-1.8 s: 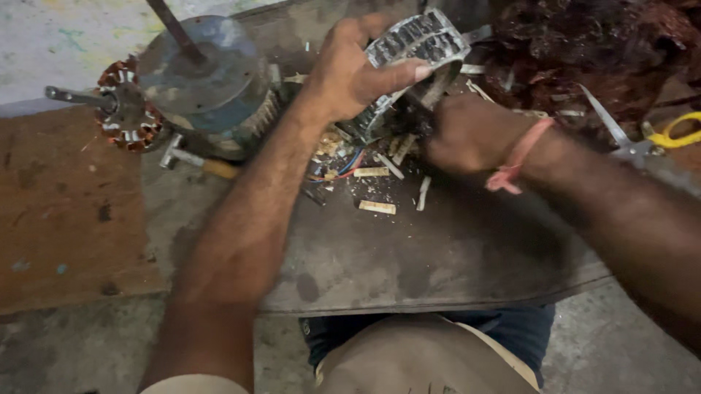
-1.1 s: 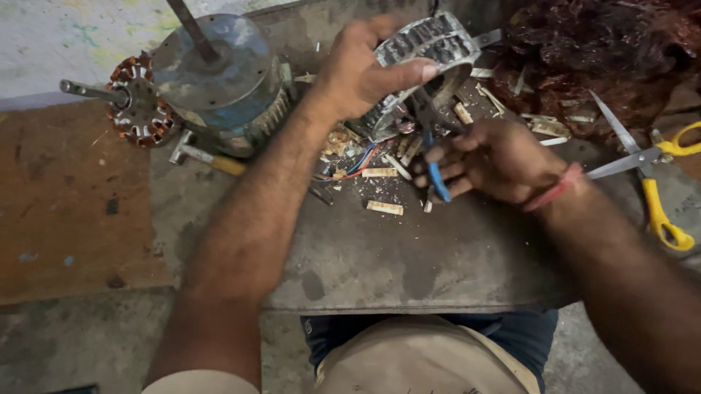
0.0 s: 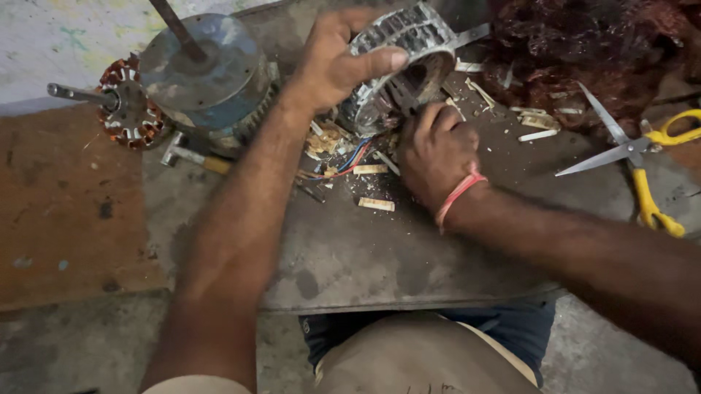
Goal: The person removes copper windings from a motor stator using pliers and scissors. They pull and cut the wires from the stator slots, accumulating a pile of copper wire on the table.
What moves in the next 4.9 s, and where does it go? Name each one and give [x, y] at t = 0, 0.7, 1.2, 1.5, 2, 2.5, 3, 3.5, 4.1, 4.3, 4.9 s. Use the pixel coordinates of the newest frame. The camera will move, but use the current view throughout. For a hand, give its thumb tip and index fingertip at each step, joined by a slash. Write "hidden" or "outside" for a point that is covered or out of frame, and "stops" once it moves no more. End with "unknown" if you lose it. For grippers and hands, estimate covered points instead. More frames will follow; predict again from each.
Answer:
blue-handled pliers: [407, 105] [426, 133] [415, 108] [414, 105] [423, 130] [417, 112] [413, 107] [426, 128] [425, 110] [418, 113] [428, 127]
left hand: [405, 59]/[408, 37] [415, 74]/[416, 38] [409, 63]/[411, 31] [406, 57]/[410, 33] [413, 64]/[417, 25] [412, 69]/[413, 40] [412, 62]/[414, 25] [411, 64]/[412, 28] [412, 59]/[413, 34] [412, 59]/[412, 26] [411, 60]/[412, 27]
right hand: [418, 153]/[433, 130] [455, 122]/[453, 130] [421, 142]/[422, 123] [426, 146]/[436, 122] [439, 141]/[426, 140] [428, 142]/[427, 132] [413, 150]/[422, 146] [452, 123]/[439, 140] [437, 159]/[441, 128] [418, 149]/[428, 136] [448, 115]/[436, 137]

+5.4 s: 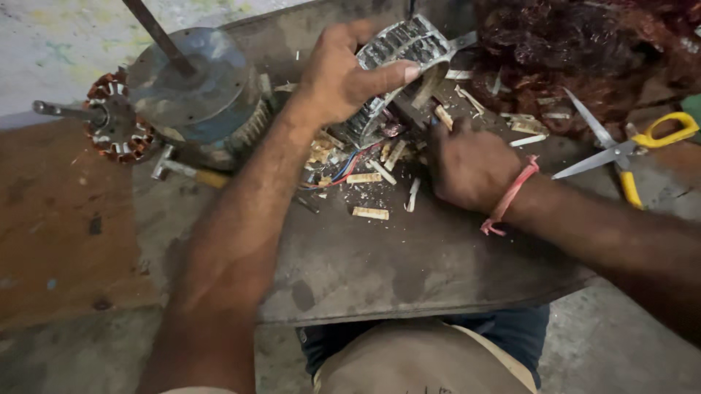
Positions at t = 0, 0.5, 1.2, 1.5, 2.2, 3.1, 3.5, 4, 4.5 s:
blue-handled pliers: [421, 124] [427, 145] [481, 151] [457, 120] [444, 141] [448, 141] [441, 152] [433, 142] [433, 137]
left hand: [406, 76]/[405, 43] [417, 73]/[412, 49] [417, 67]/[407, 41] [420, 65]/[401, 29] [430, 66]/[394, 21] [417, 72]/[407, 38] [405, 87]/[400, 56] [410, 88]/[396, 69] [408, 91]/[393, 18]
right hand: [447, 157]/[448, 132] [420, 169]/[428, 163] [485, 184]/[483, 171] [474, 160]/[478, 129] [441, 147]/[443, 155] [462, 181]/[466, 166] [462, 174]/[462, 178] [465, 127]/[445, 140] [441, 116]/[427, 133]

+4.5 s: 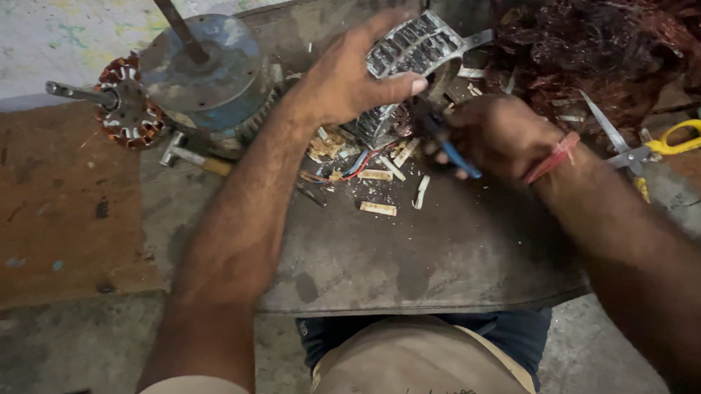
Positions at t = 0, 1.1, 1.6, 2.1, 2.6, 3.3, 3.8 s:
blue-handled pliers: [440, 136] [437, 117] [433, 142] [431, 121] [425, 145] [465, 110] [448, 104]
left hand: [418, 88]/[405, 13] [414, 91]/[421, 21] [412, 92]/[421, 23] [412, 90]/[415, 23] [419, 80]/[420, 19] [417, 77]/[419, 26] [420, 75]/[422, 26]
right hand: [450, 115]/[435, 131] [452, 137]/[452, 137] [459, 118]/[432, 145] [436, 156]/[448, 140] [417, 143]/[415, 148] [483, 152]/[500, 125] [456, 143]/[471, 110]

